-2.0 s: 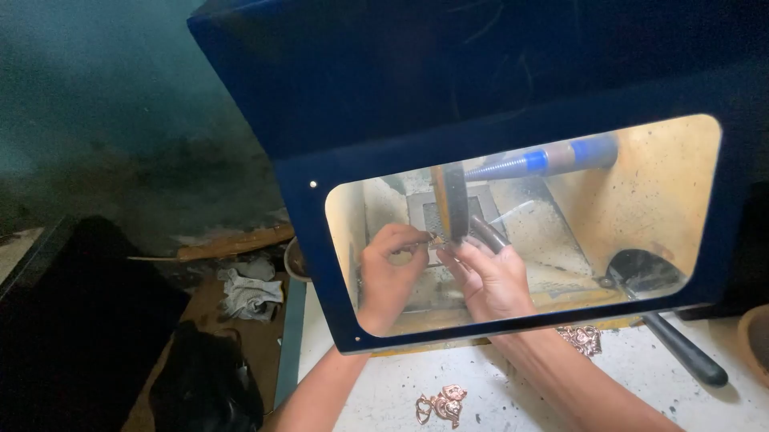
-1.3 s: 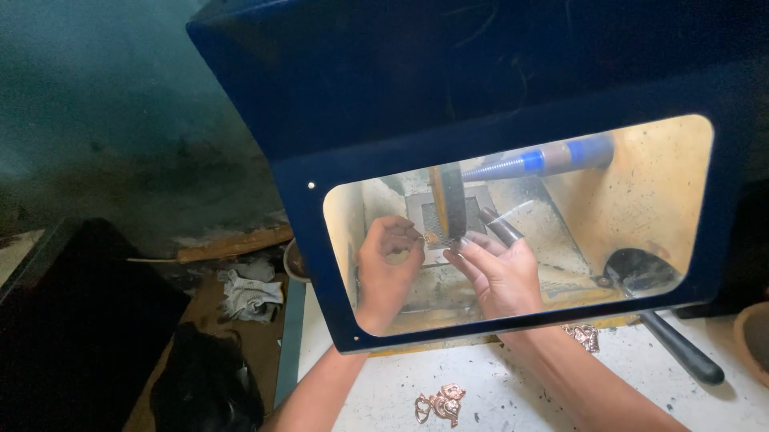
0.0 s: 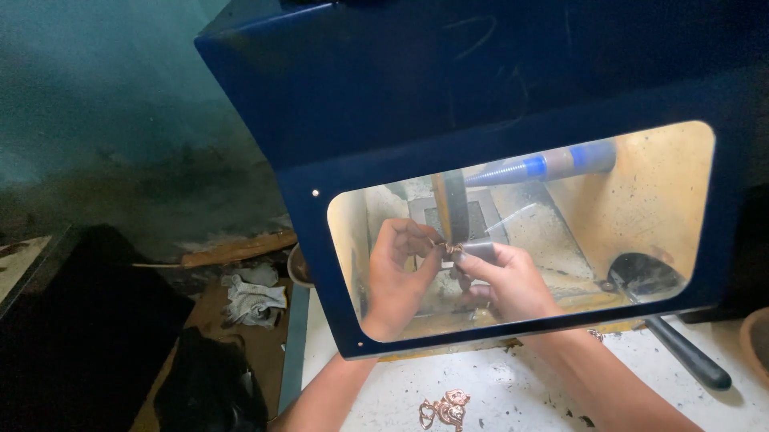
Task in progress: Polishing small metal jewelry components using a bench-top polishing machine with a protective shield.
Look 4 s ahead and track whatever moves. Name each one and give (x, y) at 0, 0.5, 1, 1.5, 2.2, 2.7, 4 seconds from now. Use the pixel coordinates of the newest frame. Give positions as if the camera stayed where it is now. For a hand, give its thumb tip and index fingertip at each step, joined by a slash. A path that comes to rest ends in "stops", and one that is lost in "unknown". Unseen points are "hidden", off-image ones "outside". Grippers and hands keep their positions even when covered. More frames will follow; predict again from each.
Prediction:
left hand: (439, 248)/(424, 233) (440, 250)/(426, 239) (446, 264)/(436, 269) (447, 263)/(439, 265) (449, 255)/(440, 243) (440, 255)/(428, 243) (442, 251)/(428, 233)
right hand: (453, 256)/(448, 255) (458, 248)/(451, 249) (457, 265)/(447, 273) (465, 263)/(463, 282) (469, 253)/(479, 264) (454, 251)/(472, 270) (444, 249)/(448, 254)

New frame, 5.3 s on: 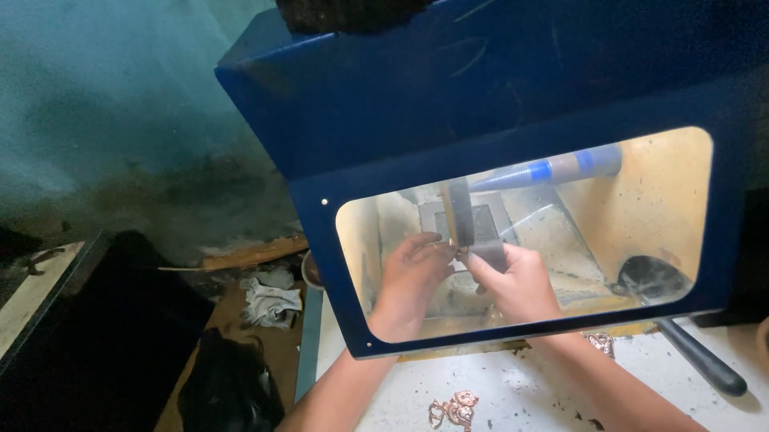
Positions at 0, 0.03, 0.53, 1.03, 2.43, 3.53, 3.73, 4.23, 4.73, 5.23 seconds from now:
small rose-gold pendant: (460, 252) (461, 253) (455, 248) (446, 240) (451, 257) (473, 270) (469, 273) (461, 264) (462, 254) (463, 253)
left hand: (451, 256)/(441, 234) (451, 256)/(441, 234) (445, 245)/(436, 229) (446, 247)/(437, 229) (446, 255)/(438, 233) (460, 263)/(459, 251) (458, 264)/(464, 252) (456, 259)/(461, 248) (452, 252)/(450, 243) (452, 252)/(446, 240)
right hand: (459, 256)/(464, 268) (459, 256)/(465, 271) (450, 245)/(461, 264) (446, 255)/(452, 263) (447, 270)/(447, 277) (471, 255)/(487, 233) (465, 263)/(481, 232) (451, 264)/(448, 256) (459, 265)/(455, 263) (456, 253)/(455, 267)

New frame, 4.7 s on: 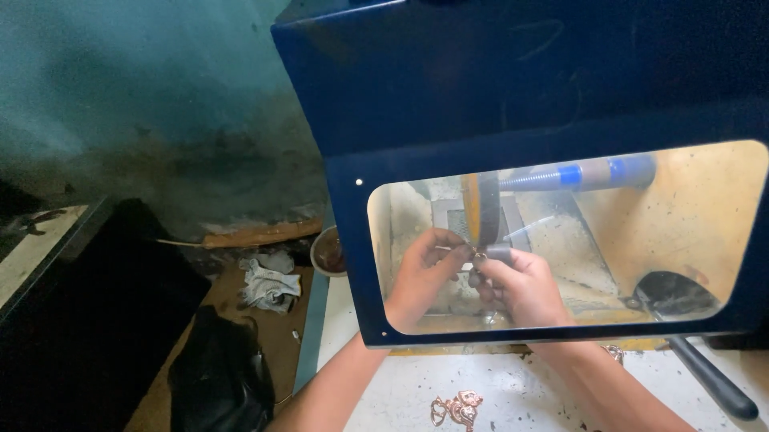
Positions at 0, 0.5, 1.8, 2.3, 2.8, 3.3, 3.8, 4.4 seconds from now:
left hand: (467, 251)/(465, 242) (468, 251)/(462, 238) (473, 265)/(466, 245) (464, 256)/(469, 248) (463, 255)/(465, 256) (469, 255)/(468, 255) (448, 248)/(455, 254) (466, 257)/(466, 260)
right hand: (474, 265)/(469, 263) (473, 252)/(471, 267) (474, 271)/(470, 279) (470, 272)/(469, 271) (472, 259)/(473, 264) (479, 250)/(478, 269) (468, 257)/(471, 264) (476, 266)/(496, 295)

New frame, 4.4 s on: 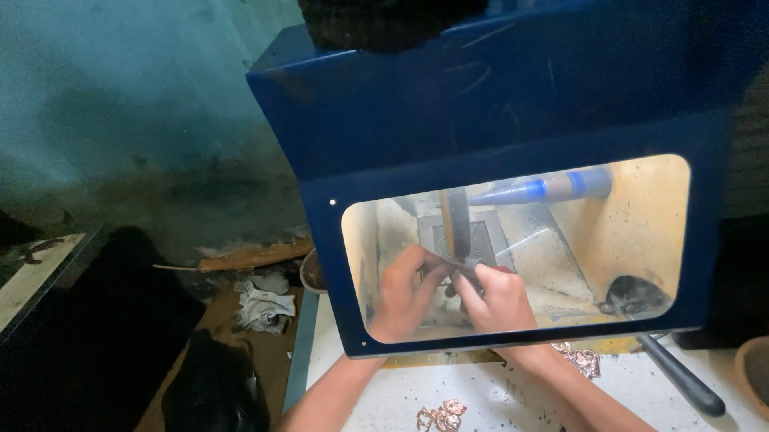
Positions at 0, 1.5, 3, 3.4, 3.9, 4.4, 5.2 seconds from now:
left hand: (445, 266)/(446, 269) (450, 269)/(447, 264) (443, 260)/(438, 243) (441, 258)/(434, 241) (447, 269)/(441, 261) (450, 266)/(447, 256) (423, 247)/(440, 259)
right hand: (457, 275)/(477, 302) (443, 278)/(442, 279) (448, 257)/(452, 279) (439, 258)/(447, 277) (451, 271)/(455, 295) (454, 269)/(457, 296) (532, 331)/(512, 338)

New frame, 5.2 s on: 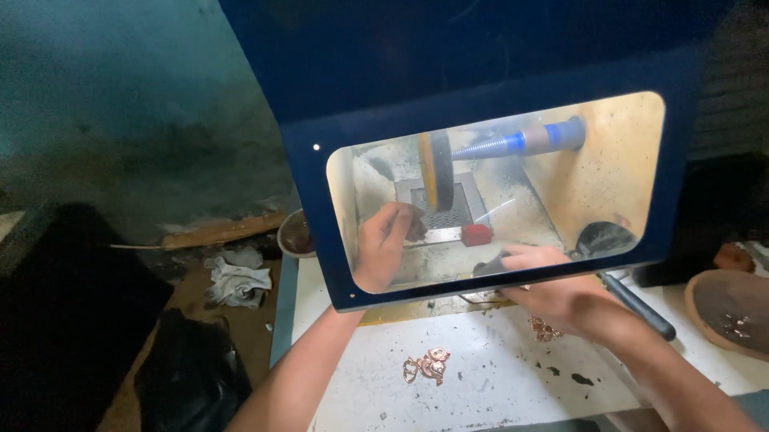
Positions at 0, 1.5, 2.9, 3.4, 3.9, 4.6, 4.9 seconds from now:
small rose-gold pendant: hidden (418, 337) (440, 228) (439, 222) (438, 220) (424, 215) (433, 218)
left hand: (404, 207)/(421, 219) (412, 209)/(427, 215) (438, 234)/(437, 217) (431, 228)/(419, 203) (433, 216)/(414, 198) (421, 213)/(405, 194) (429, 220)/(410, 194)
right hand: (511, 282)/(492, 291) (408, 332)/(414, 321) (433, 233)/(448, 213) (433, 232)/(447, 211) (442, 222)/(458, 204) (420, 214)/(445, 196) (430, 222)/(452, 198)

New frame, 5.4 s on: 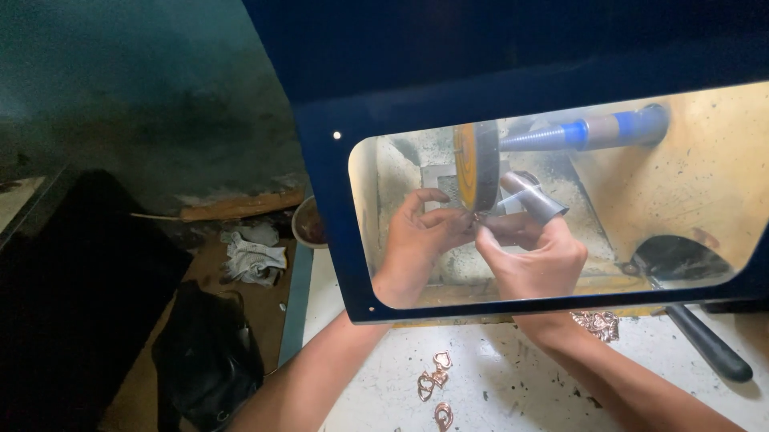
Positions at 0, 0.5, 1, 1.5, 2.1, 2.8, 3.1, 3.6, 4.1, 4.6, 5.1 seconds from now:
left hand: (469, 218)/(451, 196) (468, 215)/(447, 195) (468, 216)/(445, 195) (475, 232)/(450, 205) (475, 227)/(450, 203) (480, 217)/(450, 203) (482, 218)/(453, 208) (470, 216)/(434, 205) (476, 229)/(439, 208) stops
right hand: (477, 227)/(503, 182) (463, 215)/(496, 201) (470, 218)/(502, 179) (482, 230)/(511, 189) (481, 228)/(510, 192) (485, 214)/(515, 188) (490, 217)/(521, 182) (471, 215)/(502, 191) (473, 226)/(510, 195) (478, 227)/(515, 196) (471, 216)/(503, 193)

